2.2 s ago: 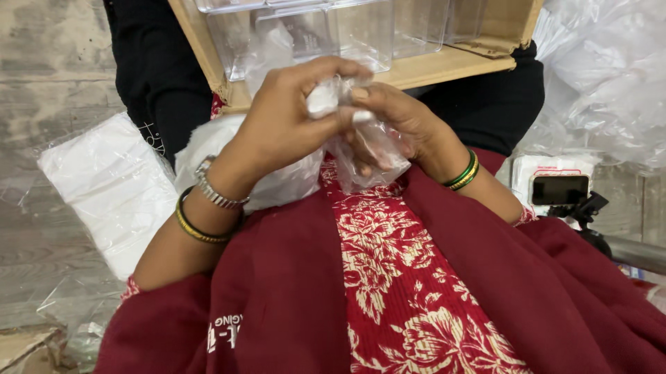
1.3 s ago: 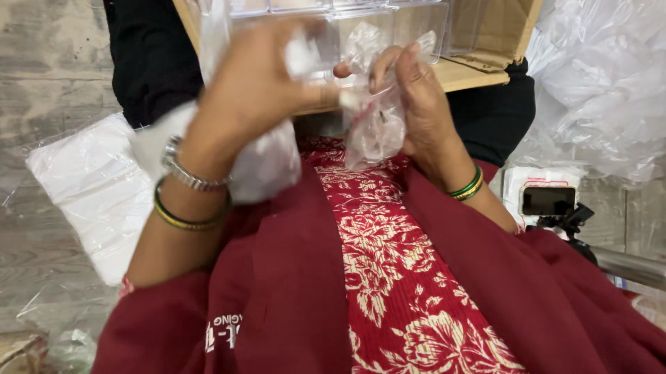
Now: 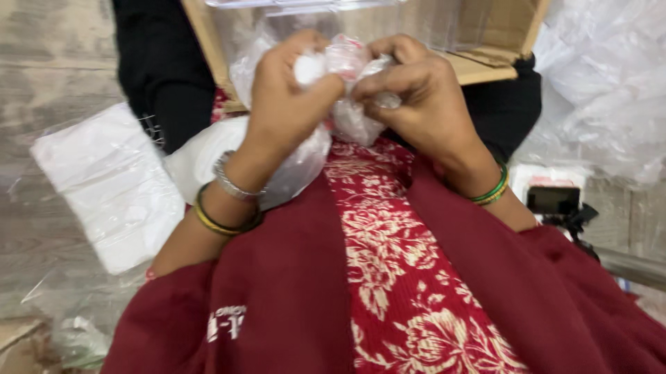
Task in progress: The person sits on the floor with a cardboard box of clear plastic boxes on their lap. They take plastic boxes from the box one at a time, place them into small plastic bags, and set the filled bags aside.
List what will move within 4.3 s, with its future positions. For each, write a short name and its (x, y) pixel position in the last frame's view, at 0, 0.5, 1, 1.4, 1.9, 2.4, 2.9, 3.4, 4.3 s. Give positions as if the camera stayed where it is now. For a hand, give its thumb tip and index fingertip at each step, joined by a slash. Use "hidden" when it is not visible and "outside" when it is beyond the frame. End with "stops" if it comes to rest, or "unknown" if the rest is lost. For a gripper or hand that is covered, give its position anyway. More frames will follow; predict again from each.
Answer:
bundle of thin white plastic bags: (291, 161) (311, 152) (325, 154) (272, 126) (171, 132) (221, 111) (297, 94) (301, 135) (302, 142)
crumpled clear wrapper with red print: (356, 88) (363, 97) (380, 99) (412, 70) hidden hidden hidden outside outside
thin translucent plastic bag: hidden hidden hidden hidden hidden hidden hidden (339, 96) (335, 121)
left hand: (338, 76)/(337, 60) (361, 63)/(372, 55) (379, 64)/(381, 64) (392, 94)/(393, 83) outside/(124, 10) (213, 28)/(205, 12) (319, 33)/outside (323, 59)/(319, 60) (329, 82)/(327, 93)
right hand: (370, 114)/(362, 93) (392, 68)/(401, 50) (406, 71)/(414, 57) (490, 14)/(487, 11) outside outside (363, 47)/(360, 18) (374, 59)/(367, 70) (363, 99)/(356, 86)

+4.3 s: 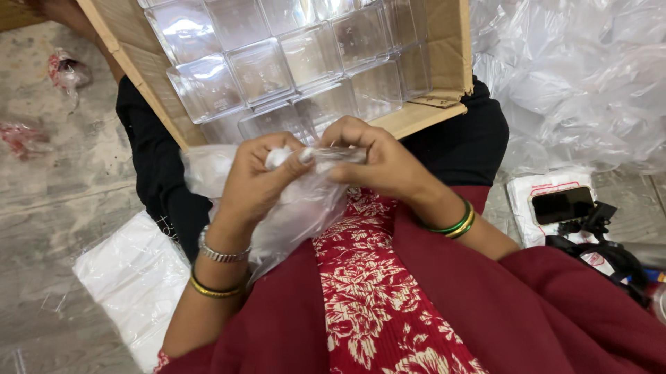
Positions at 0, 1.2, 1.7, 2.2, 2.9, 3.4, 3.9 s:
bundle of thin white plastic bags: (291, 213) (303, 197) (313, 205) (292, 221) (297, 222) (291, 199) (303, 199)
thin translucent plastic bag: (317, 187) (295, 86) (340, 106) (308, 152) (394, 209) hidden hidden
clear plastic box: hidden (334, 129) (367, 136) (347, 169) (386, 197) hidden hidden
left hand: (303, 157)/(304, 164) (289, 113)/(282, 106) (309, 121)/(316, 126) (303, 132)/(309, 140) (329, 151)/(324, 165) (293, 154)/(280, 123) (291, 151)/(290, 141)
right hand: (338, 162)/(330, 152) (360, 101)/(344, 82) (382, 109)/(354, 93) (370, 152)/(353, 126) (380, 165)/(351, 174) unknown

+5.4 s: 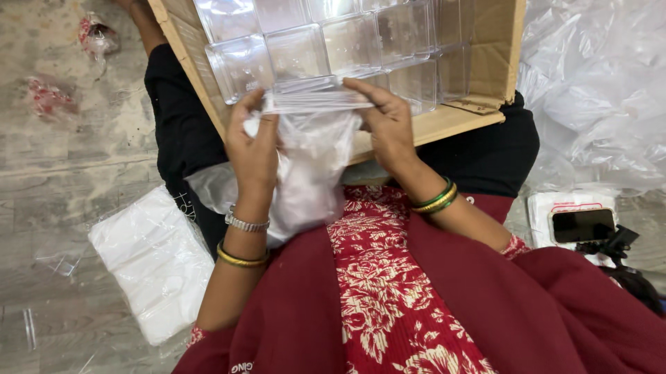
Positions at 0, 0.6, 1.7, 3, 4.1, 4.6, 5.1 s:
bundle of thin white plastic bags: (300, 197) (303, 207) (340, 142) (322, 166) (332, 186) (325, 174) (331, 139)
thin translucent plastic bag: (312, 130) (364, 178) hidden hidden hidden hidden hidden
thin translucent plastic bag: hidden hidden hidden (347, 61) (410, 158) hidden hidden
left hand: (276, 108)/(272, 105) (325, 128)/(332, 148) (325, 86)/(321, 39) (313, 56)/(306, 52) (361, 85)/(367, 96) (341, 109)/(323, 64) (307, 57)/(301, 22)
right hand: (360, 113)/(348, 82) (391, 139)/(355, 116) (645, 17)/outside (380, 29)/outside (413, 123)/(380, 110) unknown

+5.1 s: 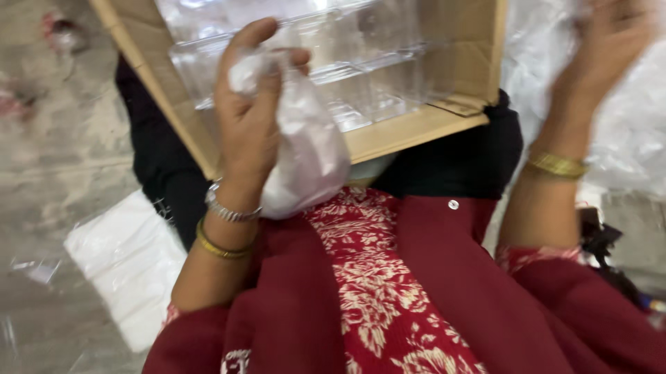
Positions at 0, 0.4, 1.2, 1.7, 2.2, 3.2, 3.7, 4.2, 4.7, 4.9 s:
bundle of thin white plastic bags: (304, 145) (281, 175) (281, 190) (277, 173) (298, 167) (285, 190) (326, 168) (334, 153) (314, 174) (325, 173)
thin translucent plastic bag: hidden (305, 134) (301, 151) (281, 32) (266, 32) (356, 187) hidden hidden hidden hidden
clear plastic box: hidden hidden hidden hidden (299, 53) (367, 172) hidden hidden hidden hidden
thin translucent plastic bag: hidden hidden hidden hidden hidden hidden hidden hidden (345, 117) (354, 131)
left hand: (273, 64)/(267, 25) (278, 95)/(252, 48) (282, 105)/(277, 104) (249, 75)/(253, 76) (244, 57)/(249, 48) (335, 101)/(332, 106) (335, 109)/(319, 65) (339, 67)/(326, 66) (319, 91)/(308, 84) (335, 69)/(337, 64)
right hand: (577, 17)/(548, 14) (303, 85)/(303, 59) (333, 81)/(329, 102) (343, 11)/(348, 15) (321, 43)/(304, 19) (377, 146)/(356, 146) unknown

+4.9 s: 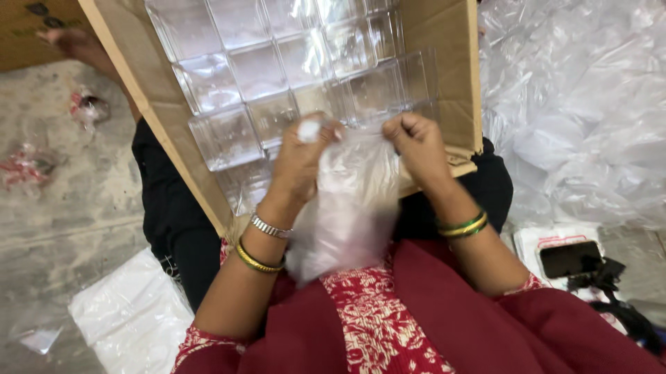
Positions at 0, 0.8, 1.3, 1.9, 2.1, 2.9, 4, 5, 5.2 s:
bundle of thin white plastic bags: (331, 223) (337, 204) (324, 221) (314, 250) (327, 236) (326, 229) (306, 230) (302, 237) (303, 240)
thin translucent plastic bag: (356, 182) (349, 112) (350, 136) (383, 223) (408, 247) hidden hidden hidden hidden
clear plastic box: hidden hidden (364, 129) (384, 218) (416, 238) hidden hidden hidden hidden
clear plastic box: hidden hidden hidden hidden hidden hidden (311, 151) (315, 166) (318, 169)
left hand: (335, 129)/(337, 123) (318, 105)/(313, 103) (307, 118)/(319, 114) (352, 169)/(351, 175) (362, 163)/(361, 172) (340, 172)/(340, 155) (305, 166)/(287, 126) (296, 174)/(295, 128) (300, 178)/(297, 130)
right hand: (388, 120)/(382, 124) (379, 91)/(369, 77) (389, 101)/(381, 73) (404, 180)/(376, 166) (469, 200)/(433, 177) (441, 77)/(476, 50) (327, 161)/(339, 118) (335, 185)/(325, 117) (338, 193)/(328, 121)

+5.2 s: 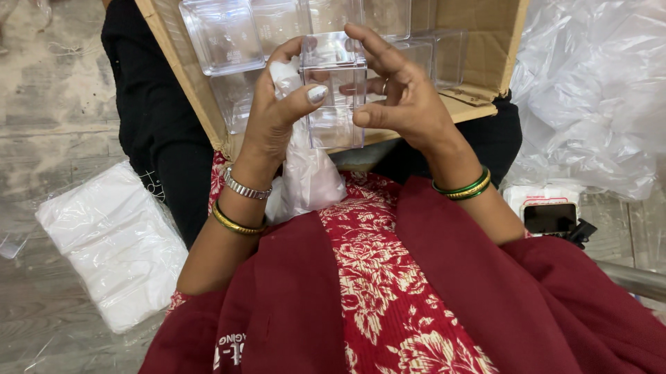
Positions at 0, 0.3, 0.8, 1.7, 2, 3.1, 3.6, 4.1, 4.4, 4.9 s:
bundle of thin white plastic bags: (307, 168) (304, 158) (317, 140) (312, 174) (321, 165) (318, 181) (314, 145) (305, 123) (298, 136) (281, 158)
clear plastic box: (334, 90) (347, 81) hidden hidden hidden hidden hidden hidden hidden hidden
thin translucent plastic bag: hidden hidden hidden (347, 142) (368, 111) (349, 98) hidden hidden hidden hidden
left hand: (315, 96)/(312, 42) (314, 74)/(297, 40) (310, 71)/(303, 28) (317, 87)/(318, 102) (320, 86)/(319, 76) (380, 124)/(377, 124) (319, 73)/(294, 32) (265, 27)/outside (275, 50)/(264, 4) (266, 80)/(250, 72)
right hand: (355, 120)/(354, 32) (359, 99)/(378, 31) (340, 80)/(344, 65) (401, 92)/(395, 109) (425, 69)/(436, 57) (400, 134)/(389, 126) (578, 24)/(587, 10) unknown

